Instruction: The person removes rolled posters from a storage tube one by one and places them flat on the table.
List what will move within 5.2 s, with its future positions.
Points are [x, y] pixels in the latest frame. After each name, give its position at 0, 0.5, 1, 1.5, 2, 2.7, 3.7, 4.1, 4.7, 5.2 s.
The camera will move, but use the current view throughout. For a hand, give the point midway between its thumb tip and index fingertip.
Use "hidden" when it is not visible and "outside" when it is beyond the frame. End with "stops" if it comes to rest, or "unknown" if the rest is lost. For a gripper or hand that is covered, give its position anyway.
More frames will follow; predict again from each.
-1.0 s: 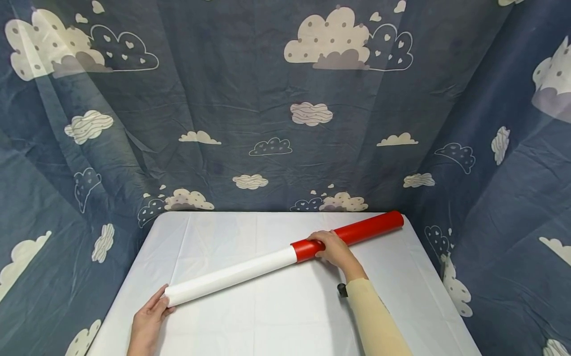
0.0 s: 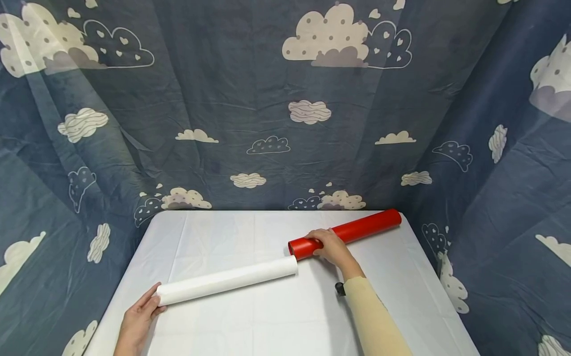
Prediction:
right hand: [317, 244] [316, 242] [315, 239] [314, 238] [333, 228] [399, 224] [399, 232] [394, 232] [391, 236] [389, 235]

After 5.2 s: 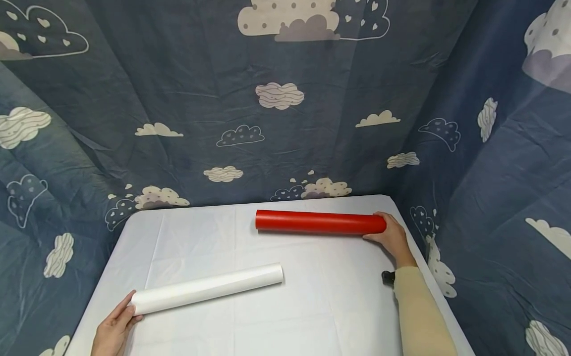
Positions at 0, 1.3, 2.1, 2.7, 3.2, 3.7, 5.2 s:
red storage tube: [320, 222] [270, 211] [260, 212] stops
right hand: [376, 223] [329, 207] [315, 208] [316, 207] [321, 206] [320, 204] [258, 284]

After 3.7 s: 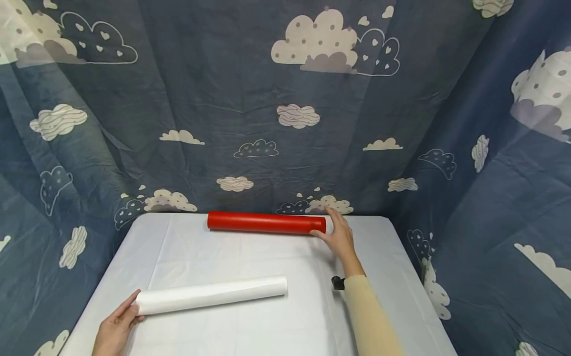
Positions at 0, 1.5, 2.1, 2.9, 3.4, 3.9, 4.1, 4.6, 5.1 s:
racing poster with white back: [212, 295] [217, 295] [246, 284] [263, 281] [264, 292] [271, 301] [272, 299] [271, 302] [268, 302]
left hand: [151, 295] [157, 294] [189, 272] [254, 285] [257, 303] [273, 326] [279, 330] [287, 326] [285, 317]
right hand: [326, 217] [264, 290] [293, 282] [308, 276] [301, 272] [303, 276] [296, 281] [288, 285] [290, 287]

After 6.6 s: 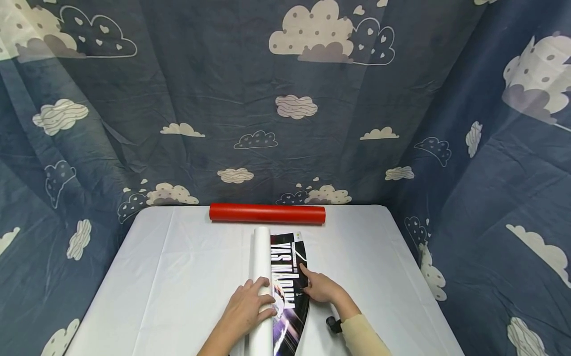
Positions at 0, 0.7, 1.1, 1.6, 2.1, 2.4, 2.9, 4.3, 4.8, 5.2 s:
left hand: [284, 303] [277, 300] [275, 300] [268, 296] [261, 293] [258, 292] [252, 292] [241, 290] [239, 293] [234, 288]
right hand: [310, 275] [318, 274] [323, 273] [328, 270] [330, 265] [331, 265] [334, 264] [344, 263] stops

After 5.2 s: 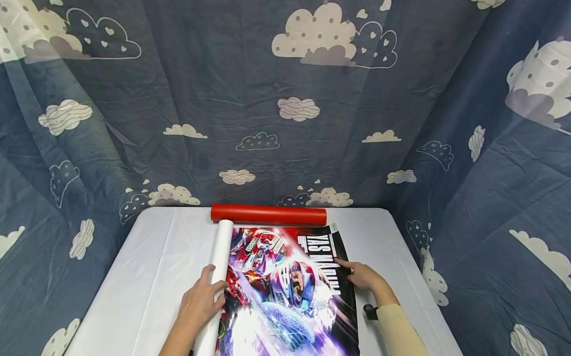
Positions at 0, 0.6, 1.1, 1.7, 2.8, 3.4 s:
racing poster with white back: [279, 292] [276, 292] [274, 291] [267, 291] stops
left hand: [234, 289] [222, 287] [213, 281] [191, 273] [181, 270] [174, 265]
right hand: [349, 267] [352, 267] [356, 267] [360, 269] [370, 267] [378, 263]

